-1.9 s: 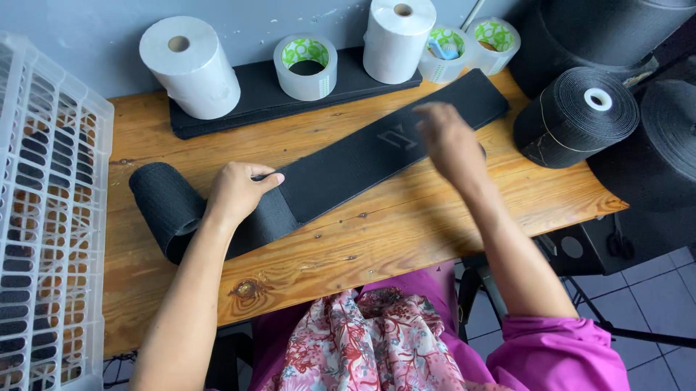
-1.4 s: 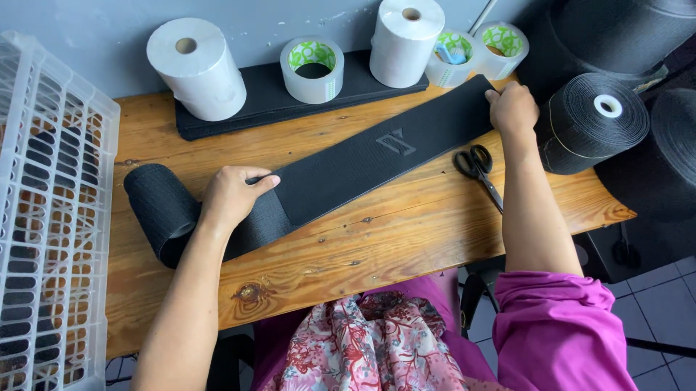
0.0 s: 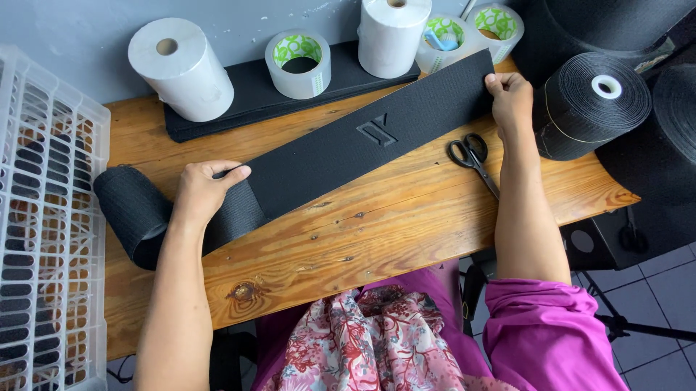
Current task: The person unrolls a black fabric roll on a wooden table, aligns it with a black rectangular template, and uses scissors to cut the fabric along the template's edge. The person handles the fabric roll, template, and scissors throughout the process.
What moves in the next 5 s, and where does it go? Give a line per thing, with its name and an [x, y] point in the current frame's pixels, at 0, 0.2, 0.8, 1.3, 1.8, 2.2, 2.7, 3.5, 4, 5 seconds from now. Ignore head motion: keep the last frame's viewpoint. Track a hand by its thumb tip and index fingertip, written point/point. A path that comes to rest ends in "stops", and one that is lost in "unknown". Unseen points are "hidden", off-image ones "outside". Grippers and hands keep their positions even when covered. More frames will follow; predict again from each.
black fabric roll with loose end: [141, 215] [141, 216] [142, 214] [154, 217] [144, 229] [146, 230] [150, 230] [147, 233] [152, 231] [157, 228]
black rectangular template with logo: [372, 137] [371, 137] [372, 137] [378, 141] [363, 145] [358, 150] [346, 166] stops
black-handled scissors: [478, 168] [478, 168] [478, 168] [478, 168] [478, 168] [478, 168] [478, 168] [441, 180] [458, 188] [345, 284]
left hand: [248, 169]/[244, 165] [245, 169]/[244, 164] [248, 171]/[244, 164] [262, 175]/[261, 171] [252, 183]/[247, 181] [251, 187]/[248, 189] [255, 187]/[253, 190] [253, 189]/[253, 183] [254, 188]/[252, 191] [259, 186]/[258, 187]
right hand: [492, 73]/[490, 78] [491, 73]/[490, 78] [487, 77]/[492, 79] [488, 81]/[495, 83] [475, 81]/[483, 82] [473, 81]/[482, 81] [461, 110]/[460, 104] [447, 168]/[439, 157] [480, 181]/[454, 166] [350, 309]/[363, 320]

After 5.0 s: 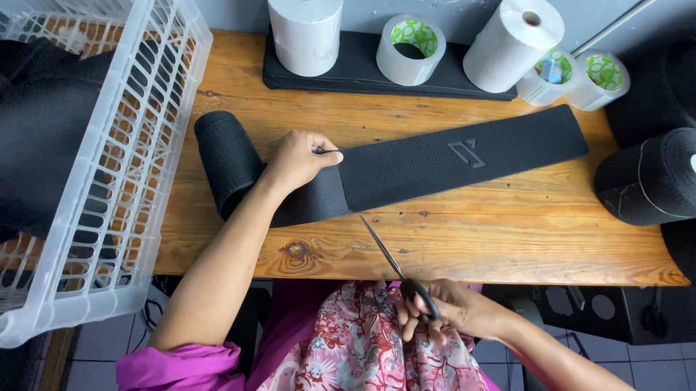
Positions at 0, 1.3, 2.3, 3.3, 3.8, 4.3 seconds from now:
black fabric roll with loose end: [235, 166] [245, 179] [245, 183] [246, 184] stops
black rectangular template with logo: [462, 159] [462, 159] [462, 159] [462, 159] [464, 179] [462, 178]
black-handled scissors: [401, 277] [378, 269] [378, 268] [381, 273] [380, 268] [381, 266]
left hand: [341, 157]/[338, 157] [352, 172]/[349, 175] [353, 174]/[350, 176] [353, 175]/[350, 177] stops
right hand: [418, 302]/[417, 317] [391, 290]/[378, 309] [387, 298]/[377, 307] [382, 296]/[383, 315] [385, 293]/[378, 311] [386, 290]/[381, 309]

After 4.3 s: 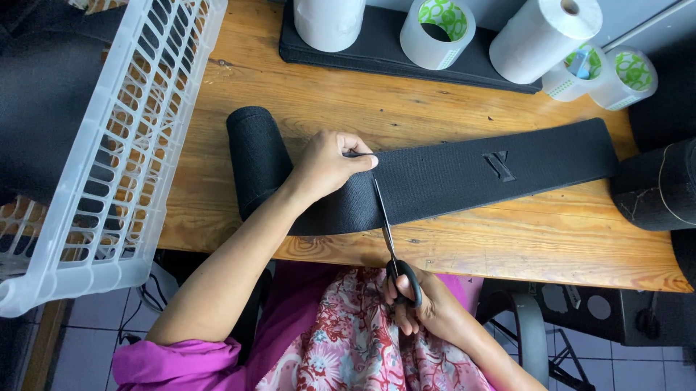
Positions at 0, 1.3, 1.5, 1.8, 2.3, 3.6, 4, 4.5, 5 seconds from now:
black fabric roll with loose end: [262, 165] [268, 169] [269, 170] [271, 169] [274, 171] stops
left hand: [375, 161]/[372, 165] [382, 164]/[378, 169] [382, 163]/[379, 168] [382, 163]/[379, 170] [386, 162]/[383, 169] [386, 163]/[383, 171] [386, 161]/[385, 167] [390, 164]/[389, 170] [390, 167]/[385, 175]
right hand: [401, 279]/[392, 296] [410, 265]/[397, 289] [405, 267]/[393, 288] [405, 270]/[394, 290] [407, 276]/[395, 290] [406, 276]/[398, 292] [410, 276]/[399, 294] [409, 274]/[399, 290] [402, 274]/[400, 291]

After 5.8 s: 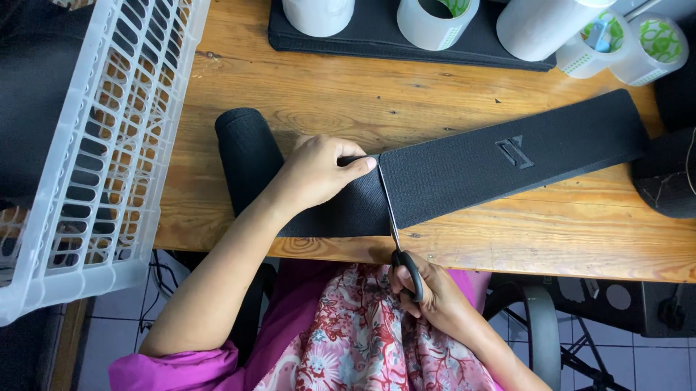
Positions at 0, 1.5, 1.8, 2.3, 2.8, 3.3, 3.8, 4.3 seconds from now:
black fabric roll with loose end: [253, 165] [253, 167] [252, 166] [249, 162] [247, 159] [235, 154] [235, 147] [237, 138]
black rectangular template with logo: [511, 159] [513, 151] [513, 151] [513, 151] [513, 151] [513, 151] [513, 151] [502, 136]
black-handled scissors: [397, 243] [397, 227] [395, 226] [390, 221] [391, 222] [491, 255] [522, 218] [522, 218]
left hand: [372, 161]/[368, 168] [370, 164]/[370, 159] [369, 164]/[368, 157] [365, 160]/[365, 160] [363, 160]/[362, 160] [352, 151]/[350, 145] [352, 145]/[352, 147] [351, 138]/[353, 135]
right hand: [399, 269]/[400, 286] [401, 251]/[387, 272] [398, 249]/[387, 269] [393, 232]/[380, 262] [394, 233]/[387, 268] [505, 283]/[513, 264] [557, 223]/[547, 196] [425, 183]/[422, 140]

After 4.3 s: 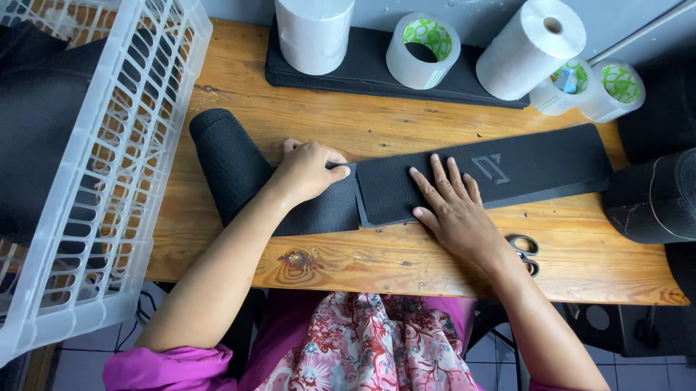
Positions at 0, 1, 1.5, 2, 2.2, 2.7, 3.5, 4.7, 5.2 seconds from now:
black fabric roll with loose end: [234, 167] [231, 165] [231, 163] [236, 164] [240, 168] stops
left hand: [345, 169]/[345, 165] [344, 166]/[345, 165] [344, 165]/[345, 165] [352, 169]/[348, 171] [356, 173]/[352, 173] [360, 174]/[356, 173] [366, 171]/[363, 170] stops
right hand: [414, 212]/[411, 171] [403, 210]/[404, 170] [401, 210]/[403, 169] [402, 213]/[404, 171] [406, 217]/[407, 174] [413, 216]/[414, 173] [390, 222]/[390, 186] [389, 224]/[381, 181] [387, 223]/[381, 180]

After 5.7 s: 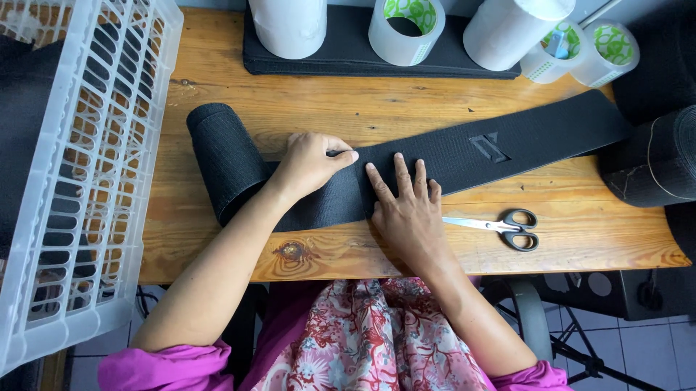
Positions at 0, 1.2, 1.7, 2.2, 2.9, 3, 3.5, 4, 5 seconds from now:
black fabric roll with loose end: [229, 164] [230, 164] [232, 165] [229, 166] [230, 165] [231, 165] [229, 164] [215, 155] [208, 151]
black rectangular template with logo: [486, 153] [485, 153] [484, 154] [484, 155] [484, 154] [483, 153] [473, 153] [460, 145] [453, 143]
left hand: [353, 153]/[354, 152] [348, 152]/[348, 154] [349, 154]/[347, 153] [348, 156]/[342, 154] [349, 159]/[342, 157] [348, 159]/[339, 157] [344, 158]/[336, 156] [330, 149]/[322, 145] [326, 145]/[315, 146]
right hand: [381, 209]/[370, 167] [379, 209]/[366, 166] [379, 209]/[365, 167] [377, 209]/[365, 168] [382, 199]/[385, 154] [396, 188]/[428, 144] [484, 153]/[537, 127] [509, 152]/[538, 134] [586, 122]/[585, 121]

